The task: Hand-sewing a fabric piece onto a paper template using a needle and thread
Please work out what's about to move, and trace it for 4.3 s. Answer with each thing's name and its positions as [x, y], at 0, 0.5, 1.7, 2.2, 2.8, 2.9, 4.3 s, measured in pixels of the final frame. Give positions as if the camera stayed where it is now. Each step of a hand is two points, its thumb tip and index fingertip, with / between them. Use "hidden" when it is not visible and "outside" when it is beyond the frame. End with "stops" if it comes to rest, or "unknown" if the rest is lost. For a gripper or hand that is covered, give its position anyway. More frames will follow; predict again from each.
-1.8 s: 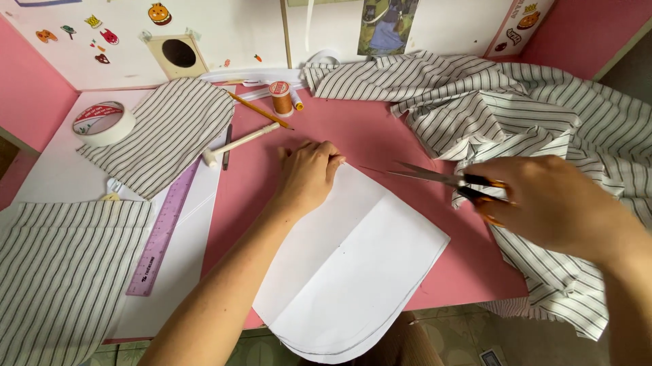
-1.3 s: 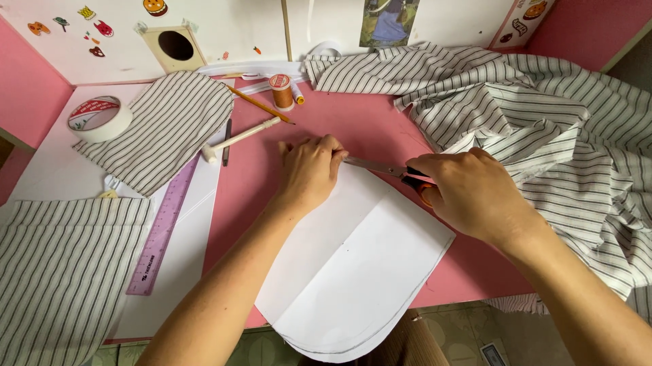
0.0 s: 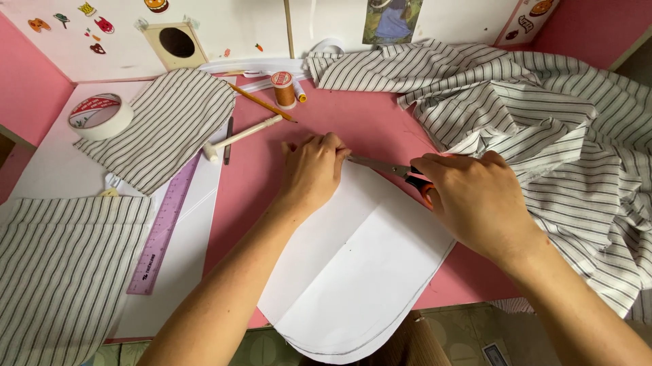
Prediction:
orange-handled scissors: [410, 175] [409, 173] [402, 157] [378, 141] [424, 116] [432, 110] [493, 110]
left hand: [344, 153]/[339, 154] [345, 152]/[339, 154] [340, 145]/[340, 150] [320, 132]/[323, 142] [320, 132]/[321, 130] [319, 131]/[319, 127] [332, 167]/[325, 159]
right hand: [439, 192]/[424, 172] [439, 189]/[421, 170] [431, 165]/[406, 145] [403, 151]/[385, 120] [442, 138]/[431, 101] [443, 136]/[439, 99] [427, 134]/[422, 127]

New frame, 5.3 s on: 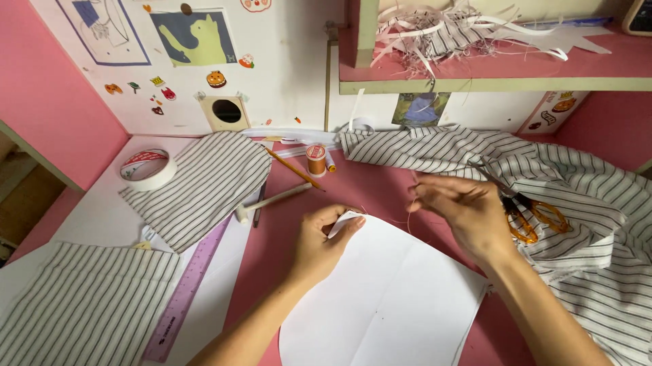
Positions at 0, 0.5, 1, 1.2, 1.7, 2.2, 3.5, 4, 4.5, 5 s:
white paper template with striped fabric backing: [377, 308] [377, 289] [405, 293] [407, 293] [407, 293] [406, 293] [378, 277] [384, 293] [384, 293] [397, 314]
sewing needle with orange thread: [414, 181] [399, 203] [376, 222] [376, 220] [377, 219] [376, 218] [406, 205] [391, 218] [390, 221] [388, 232]
left hand: [365, 219]/[366, 214] [377, 235]/[376, 234] [356, 214]/[358, 209] [356, 214]/[357, 210] [362, 221]/[360, 213] [363, 224]/[361, 215] [363, 227]/[364, 234] [376, 243]/[375, 246] [376, 240]/[373, 246] [378, 238]/[381, 230]
right hand: [419, 196]/[415, 178] [404, 213]/[403, 207] [391, 235]/[381, 223] [388, 231]/[382, 223] [390, 229]/[383, 224] [391, 228]/[385, 226] [416, 207]/[408, 201] [406, 227]/[394, 219] [409, 231]/[393, 223] [403, 235]/[384, 224]

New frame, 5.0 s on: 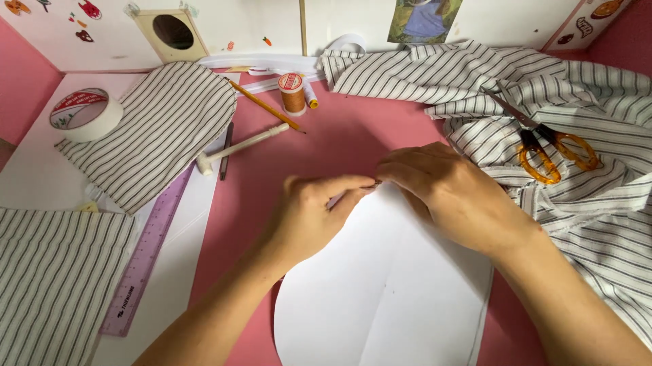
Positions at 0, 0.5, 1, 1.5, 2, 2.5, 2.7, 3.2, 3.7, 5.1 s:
white paper template with striped fabric backing: [387, 285] [384, 298] [389, 289] [354, 231] [385, 272] [374, 263] [373, 259] [379, 295] [379, 295] [396, 274]
sewing needle with orange thread: [378, 181] [379, 185] [361, 175] [493, 95] [363, 183] [455, 127] [426, 190] [367, 219] [401, 183] [377, 162]
left hand: [365, 189]/[370, 180] [372, 183]/[373, 182] [360, 170]/[359, 173] [297, 137]/[283, 163] [344, 158]/[348, 156] [340, 169]/[333, 127] [346, 161]/[354, 158] [393, 244]/[359, 297] [353, 226]/[363, 222] [349, 161]/[351, 157]
right hand: [397, 184]/[373, 172] [377, 172]/[363, 171] [371, 179]/[368, 175] [491, 95]/[507, 104] [361, 184]/[376, 172] [457, 115]/[454, 119] [427, 140]/[397, 140] [348, 211]/[328, 200] [385, 177]/[366, 156] [377, 172]/[380, 170]

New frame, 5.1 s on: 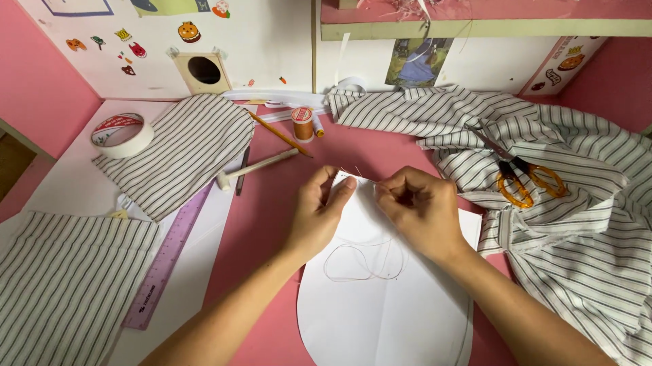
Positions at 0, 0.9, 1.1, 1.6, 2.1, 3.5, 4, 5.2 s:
white paper template with striped fabric backing: [387, 276] [388, 275] [389, 273] [371, 267] [379, 288] [338, 314] [339, 322] [353, 289]
sewing needle with orange thread: [374, 183] [369, 185] [368, 189] [372, 187] [378, 199] [437, 153] [400, 177] [483, 138]
left hand: [350, 182]/[352, 179] [358, 191]/[354, 185] [364, 197]/[366, 192] [348, 197]/[359, 196] [366, 205]/[374, 210] [353, 208]/[350, 203] [359, 213]/[353, 208] [340, 184]/[316, 198]
right hand: [374, 192]/[376, 190] [377, 192]/[377, 195] [373, 194]/[371, 192] [384, 185]/[394, 173] [378, 186]/[373, 195] [432, 151]/[446, 129] [412, 179]/[404, 186] [492, 161]/[481, 139]

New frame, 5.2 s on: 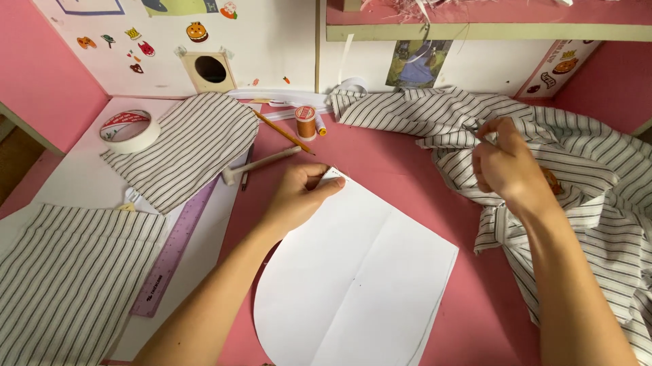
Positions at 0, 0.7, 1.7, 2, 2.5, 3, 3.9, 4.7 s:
white paper template with striped fabric backing: [354, 277] [388, 271] [389, 268] [391, 269] [384, 251] [371, 258] [374, 263] [379, 290]
sewing needle with orange thread: [479, 136] [370, 182] [372, 182] [372, 181] [386, 178] [383, 189] [386, 199] [381, 196]
left hand: [341, 180]/[319, 193] [352, 185]/[350, 191] [351, 183]/[350, 190] [353, 182]/[350, 188] [339, 169]/[342, 170] [360, 196]/[363, 206] [365, 199]/[366, 212] [373, 198]/[375, 199]
right hand: [487, 159]/[477, 138] [377, 192]/[381, 196] [376, 188]/[380, 193] [379, 187]/[383, 194] [387, 184]/[386, 186] [396, 202]/[397, 200] [394, 209]/[394, 208] [388, 195]/[375, 200]

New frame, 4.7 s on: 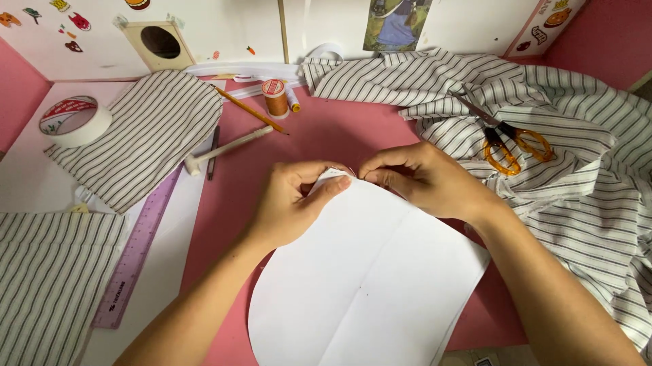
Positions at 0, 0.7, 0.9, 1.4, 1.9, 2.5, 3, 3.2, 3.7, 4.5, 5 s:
white paper template with striped fabric backing: [362, 283] [356, 288] [361, 278] [365, 273] [358, 250] [349, 248] [355, 260] [355, 262] [354, 265] [361, 291] [369, 276]
sewing needle with orange thread: [360, 178] [361, 176] [365, 177] [351, 170] [352, 167] [376, 151] [365, 179] [365, 181] [361, 187] [364, 180] [346, 168]
left hand: [350, 181]/[353, 181] [337, 181]/[336, 192] [336, 175]/[331, 188] [332, 174]/[329, 187] [336, 178]/[352, 178] [335, 177]/[337, 183] [349, 195]/[351, 198] [348, 196]/[351, 198] [349, 195]/[356, 199] [352, 186]/[352, 197] [338, 170]/[334, 186]
right hand: [367, 176]/[353, 182] [371, 173]/[362, 174] [368, 179]/[367, 169] [361, 178]/[362, 182] [357, 167]/[352, 166] [384, 148]/[379, 141] [370, 177]/[370, 176] [370, 179]/[371, 178] [373, 187]/[364, 186] [365, 166]/[359, 164] [354, 173]/[353, 146]

